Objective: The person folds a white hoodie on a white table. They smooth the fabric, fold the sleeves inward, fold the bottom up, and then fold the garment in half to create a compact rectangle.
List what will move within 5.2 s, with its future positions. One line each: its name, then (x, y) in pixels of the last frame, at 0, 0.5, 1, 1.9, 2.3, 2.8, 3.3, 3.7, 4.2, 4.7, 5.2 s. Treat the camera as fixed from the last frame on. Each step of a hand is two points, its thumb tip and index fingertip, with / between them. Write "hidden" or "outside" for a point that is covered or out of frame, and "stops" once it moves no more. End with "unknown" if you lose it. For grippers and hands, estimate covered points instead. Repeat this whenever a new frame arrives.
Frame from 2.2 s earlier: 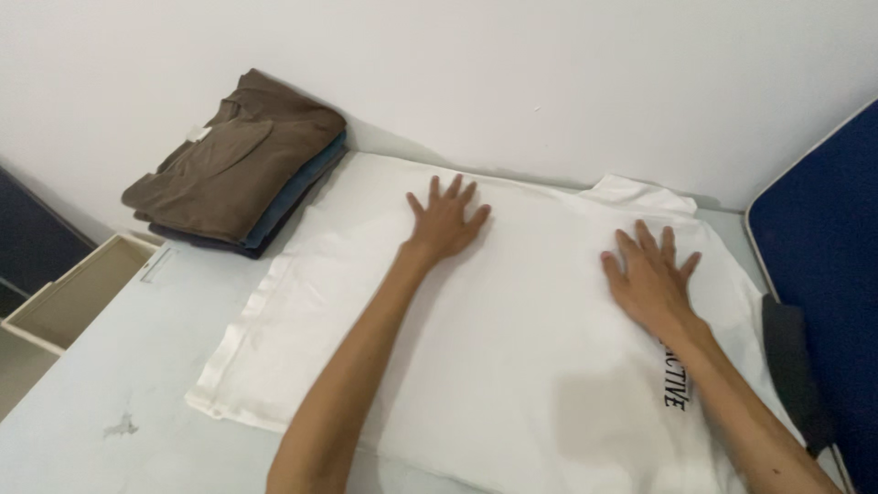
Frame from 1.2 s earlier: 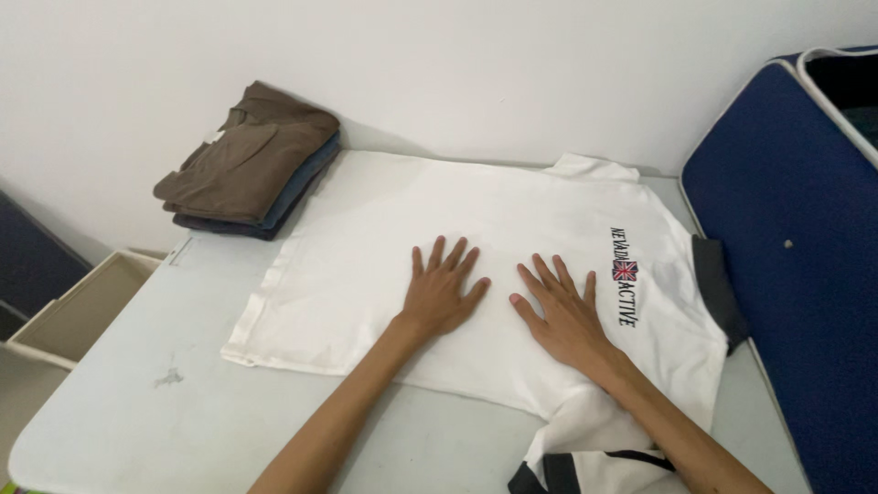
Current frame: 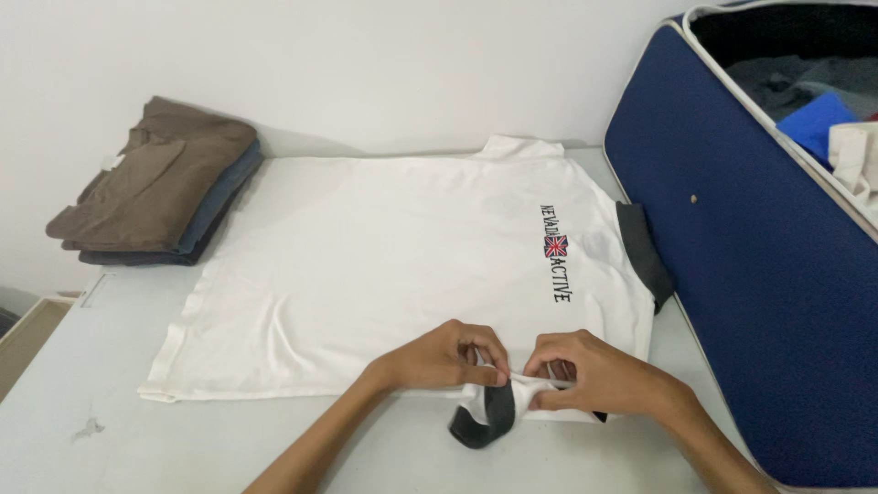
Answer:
left hand: (500, 378)/(502, 376) (501, 345)/(504, 334) (494, 381)/(531, 352) (265, 262)/(260, 248) (242, 296)/(232, 270) (303, 256)/(283, 229) (308, 261)/(280, 228) (347, 217)/(333, 191) (285, 194)/(279, 180) (285, 188)/(270, 171) (279, 182)/(272, 165)
right hand: (534, 411)/(539, 389) (552, 317)/(545, 306) (598, 278)/(550, 285) (546, 311)/(566, 263) (540, 275)/(559, 238) (525, 227)/(542, 203) (528, 224)/(553, 205) (462, 209)/(462, 187) (540, 169)/(546, 165) (543, 163)/(553, 164) (543, 125)/(543, 125)

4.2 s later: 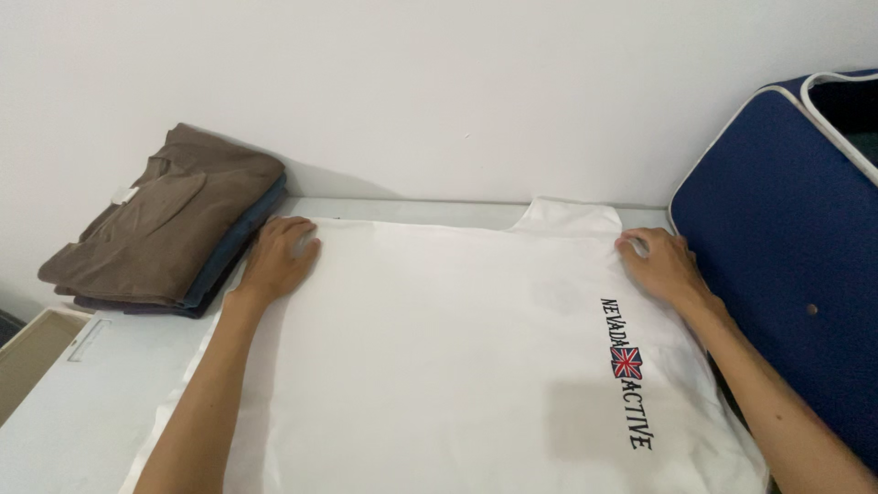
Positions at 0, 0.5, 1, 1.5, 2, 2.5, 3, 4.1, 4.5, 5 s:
white polo shirt with dark trim: (460, 368) (461, 366) (454, 362) (453, 353) (454, 366) (467, 374) (468, 398) (478, 407) (469, 409) (463, 421)
left hand: (317, 245)/(311, 226) (317, 236)/(303, 213) (311, 231)/(306, 211) (281, 223)/(277, 209) (277, 239)/(272, 235) (267, 269)/(268, 254) (256, 283)/(254, 282) (231, 292)/(228, 290) (248, 286)/(224, 267) (226, 291)/(238, 270)
right hand: (623, 243)/(628, 236) (620, 229)/(630, 231) (627, 188)/(626, 188) (626, 177)/(633, 162) (621, 211)/(615, 204) (639, 234)/(627, 229) (666, 303)/(662, 295) (689, 308)/(694, 283) (650, 310)/(648, 333) (605, 369)/(610, 352)

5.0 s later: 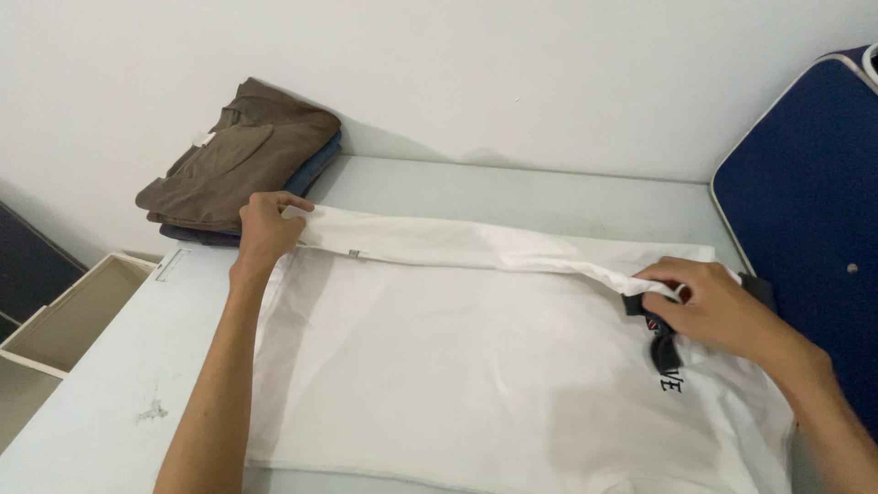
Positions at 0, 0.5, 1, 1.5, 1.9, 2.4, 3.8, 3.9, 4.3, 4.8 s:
left hand: (299, 222)/(309, 206) (320, 213)/(297, 204) (305, 235)/(311, 208) (287, 247)/(321, 221) (300, 244)/(320, 212) (310, 241)/(321, 213) (316, 223)/(324, 207) (316, 217)/(323, 200) (318, 217)/(313, 203) (308, 220)/(313, 212)
right hand: (633, 300)/(638, 290) (696, 287)/(722, 284) (694, 292)/(705, 279) (701, 287)/(703, 274) (718, 285)/(713, 261) (682, 311)/(695, 270) (707, 319)/(712, 266) (714, 325)/(722, 266) (711, 327)/(727, 267) (709, 319)/(730, 258)

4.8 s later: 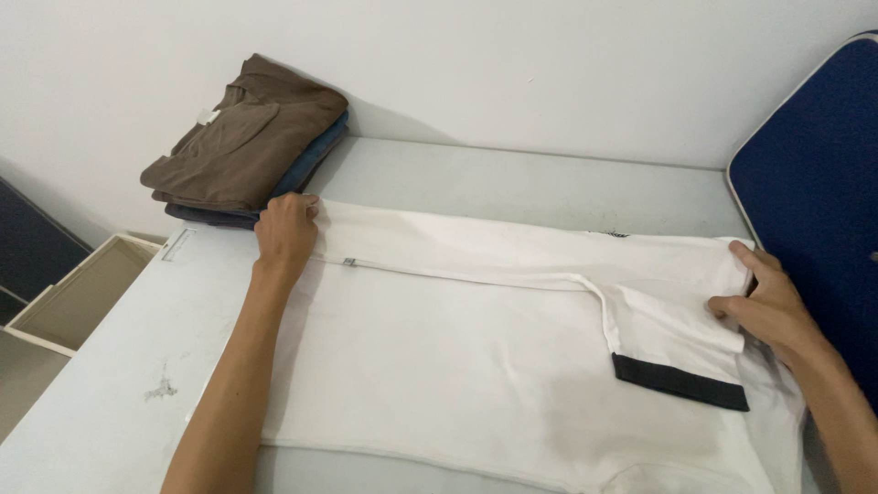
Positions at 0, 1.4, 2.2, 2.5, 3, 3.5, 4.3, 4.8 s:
left hand: (310, 208)/(316, 199) (426, 239)/(424, 212) (402, 233)/(399, 202) (377, 216)/(364, 188) (372, 223)/(358, 194) (376, 225)/(361, 197) (388, 232)/(364, 198) (488, 271)/(492, 240)
right hand: (713, 311)/(737, 250) (461, 262)/(460, 228) (486, 258)/(512, 222) (554, 253)/(559, 229) (580, 261)/(588, 228) (685, 261)/(714, 237) (631, 291)/(646, 246) (633, 306)/(645, 262)

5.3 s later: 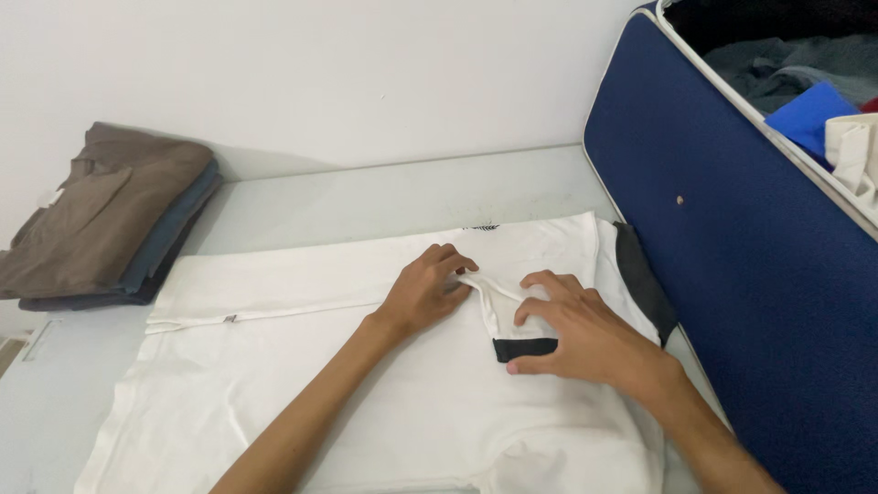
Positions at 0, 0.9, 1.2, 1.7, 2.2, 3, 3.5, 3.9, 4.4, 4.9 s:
white polo shirt with dark trim: (391, 360) (393, 361) (394, 357) (407, 354) (415, 342) (394, 353) (393, 352) (395, 356) stops
left hand: (464, 287)/(471, 268) (439, 302)/(452, 294) (436, 285)/(424, 286) (384, 295)/(379, 279) (273, 271)/(244, 244) (267, 279)/(232, 252) (273, 277)/(251, 253) (465, 354)/(479, 327) (468, 367)/(478, 335) (490, 340)/(488, 343)
right hand: (523, 375)/(532, 336) (558, 282)/(566, 288) (565, 287)/(571, 270) (578, 290)/(567, 274) (482, 265)/(482, 235) (532, 272)/(538, 244) (571, 259)/(570, 242) (542, 278)/(535, 259) (531, 312)/(527, 309) (508, 393)/(520, 345)

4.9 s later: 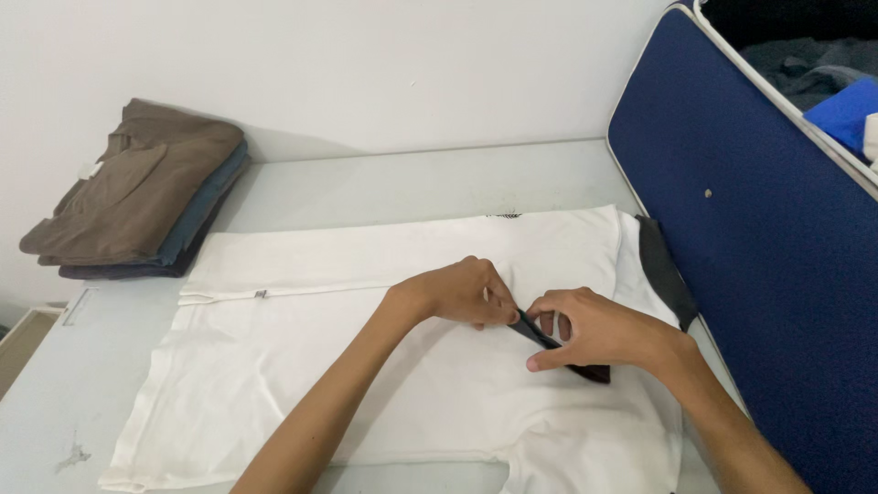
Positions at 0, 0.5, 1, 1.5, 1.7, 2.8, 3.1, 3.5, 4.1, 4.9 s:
left hand: (508, 322)/(505, 325) (505, 227)/(500, 233) (510, 257)/(524, 216) (500, 262)/(507, 235) (493, 270)/(512, 238) (506, 255)/(500, 232) (499, 261)/(500, 238) (496, 262)/(505, 235) (519, 270)/(508, 222) (532, 260)/(504, 228)
right hand: (525, 374)/(536, 328) (588, 253)/(612, 234) (596, 237)/(589, 206) (584, 259)/(579, 222) (579, 260)/(575, 217) (582, 260)/(581, 222) (592, 250)/(582, 228) (600, 250)/(586, 238) (540, 280)/(539, 242) (563, 290)/(564, 254)

